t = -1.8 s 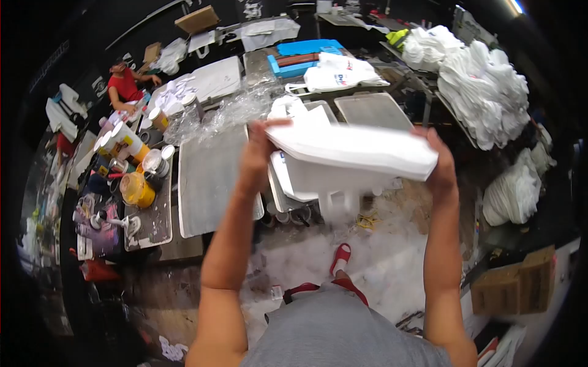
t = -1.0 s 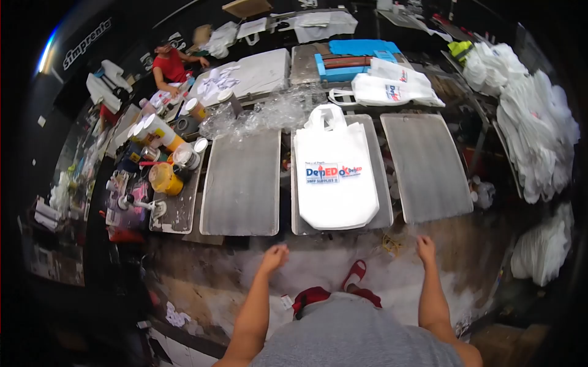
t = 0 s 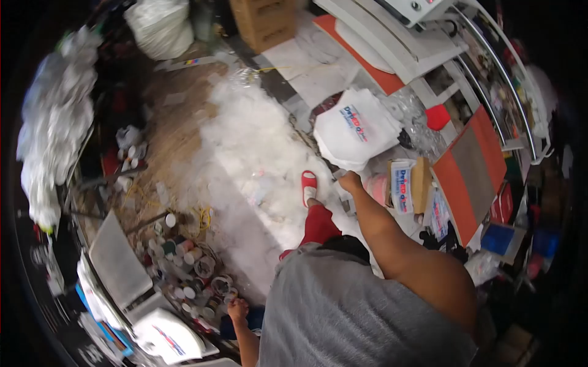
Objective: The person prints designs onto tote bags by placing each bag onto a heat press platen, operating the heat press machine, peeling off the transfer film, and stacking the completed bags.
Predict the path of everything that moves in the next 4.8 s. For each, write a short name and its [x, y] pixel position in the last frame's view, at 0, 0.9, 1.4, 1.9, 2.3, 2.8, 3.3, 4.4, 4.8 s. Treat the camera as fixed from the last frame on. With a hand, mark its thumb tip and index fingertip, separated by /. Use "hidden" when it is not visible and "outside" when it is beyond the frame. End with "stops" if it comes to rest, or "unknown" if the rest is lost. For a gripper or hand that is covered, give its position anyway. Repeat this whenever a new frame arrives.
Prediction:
white printed tote bag: [355, 128] [352, 123] [311, 222] [389, 209] [454, 200] [526, 182] [478, 176] stops
left hand: [238, 297]/[238, 294] [258, 240]/[255, 240] [260, 199]/[272, 201] [321, 214]/[320, 177] [420, 182]/[430, 159] [519, 152]/[526, 146] [473, 153]/[476, 145] [357, 172]/[356, 166] [283, 217]/[283, 218]
right hand: [342, 177]/[345, 179] [357, 147]/[358, 149] [347, 217]/[346, 200] [423, 256]/[438, 230] [481, 223]/[496, 210] [535, 209]/[542, 204] [491, 198]/[493, 193] [482, 173]/[488, 166] [494, 154]/[494, 148]

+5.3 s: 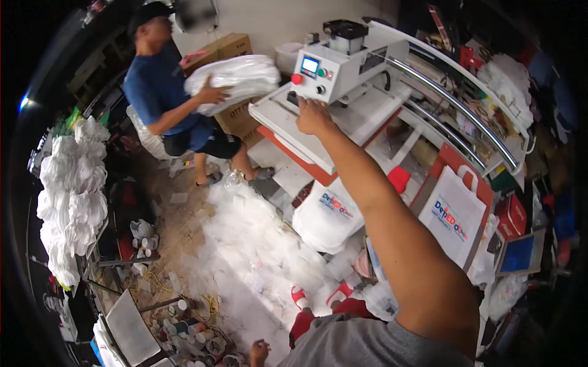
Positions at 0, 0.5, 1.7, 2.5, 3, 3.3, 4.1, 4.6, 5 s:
white sliding heat press head: [331, 96] [376, 119] [463, 167] [472, 203] [467, 209] stops
left hand: [264, 339]/[263, 338] [243, 325]/[244, 327] [254, 188]/[255, 189] [252, 168]/[253, 169] [229, 179]/[229, 181] [220, 190]/[221, 191] [262, 103]/[264, 101] [319, 111]/[327, 104] [311, 91]/[315, 90]
right hand: [300, 110]/[299, 98] [343, 137]/[352, 133] [425, 199]/[429, 195] [461, 227]/[468, 224] [344, 122]/[354, 123] [342, 118]/[345, 116] [319, 165]/[322, 169] [298, 261]/[300, 265] [291, 285]/[285, 287]

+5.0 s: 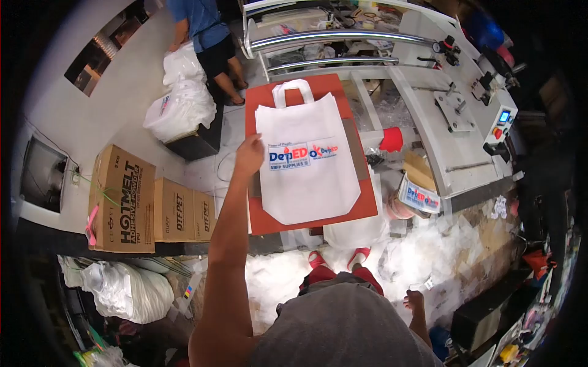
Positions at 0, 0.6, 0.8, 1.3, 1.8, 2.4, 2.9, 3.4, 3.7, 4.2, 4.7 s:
white printed tote bag: [305, 161] [305, 161] [304, 160] [311, 225] outside hidden outside outside hidden hidden hidden
left hand: [263, 142]/[263, 136] [268, 195]/[262, 190] [268, 195]/[260, 188] [300, 276]/[287, 269] outside unknown
right hand: [408, 288]/[406, 293] [358, 179]/[364, 176] [352, 175]/[361, 169] [365, 216]/[360, 192] [335, 341]/[333, 340] unknown

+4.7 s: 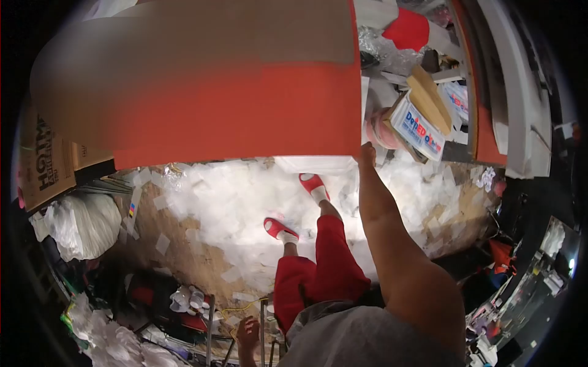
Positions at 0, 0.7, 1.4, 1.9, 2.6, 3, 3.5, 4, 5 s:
white printed tote bag: [317, 164] [314, 144] [335, 261] [296, 267] hidden [227, 30] [228, 22] [223, 26] [223, 26]
white sliding heat press head: [519, 92] [519, 92] [519, 92] [519, 92] [519, 92] [519, 92] [519, 92] [522, 64] outside
left hand: [257, 321]/[251, 315] [252, 321]/[249, 317] [273, 278]/[277, 266] [248, 288]/[252, 274] unknown
right hand: [350, 143]/[369, 142] [345, 144]/[356, 144] [370, 315]/[365, 287] [347, 268]/[343, 252] unknown

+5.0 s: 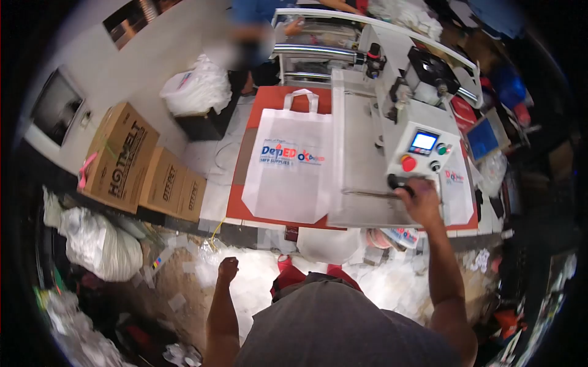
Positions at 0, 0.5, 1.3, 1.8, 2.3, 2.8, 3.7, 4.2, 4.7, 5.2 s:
white printed tote bag: [457, 188] [457, 188] [457, 188] [457, 188] [452, 182] [447, 183] outside outside outside outside
white sliding heat press head: [390, 142] [309, 138] [284, 132] stops
left hand: [236, 259]/[237, 263] [287, 328]/[288, 328] [300, 349]/[302, 350] [351, 322]/[349, 320] [394, 285]/[388, 282] [432, 202]/[423, 193] outside outside outside outside
right hand: [398, 189]/[409, 190] [314, 184]/[316, 178] [451, 234]/[452, 231] [467, 172]/[468, 170] [476, 193]/[479, 189] [467, 199]/[469, 193] outside unknown

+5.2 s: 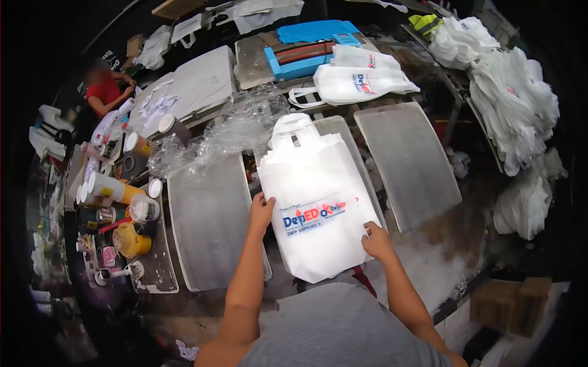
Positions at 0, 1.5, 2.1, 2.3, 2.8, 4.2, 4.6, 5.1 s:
white printed tote bag: [317, 216] [325, 208] [331, 212] [331, 212] [331, 212] [331, 212] hidden hidden
left hand: [272, 197]/[269, 192] [306, 168]/[305, 160] [330, 223]/[335, 218] [388, 316]/[392, 316] [368, 302]/[368, 297] [525, 343]/[525, 340] unknown
right hand: [365, 235]/[366, 224] [373, 232]/[377, 224] [400, 271]/[401, 273] [380, 328]/[379, 332] [349, 366]/[349, 364] [406, 366]/[407, 366] outside outside

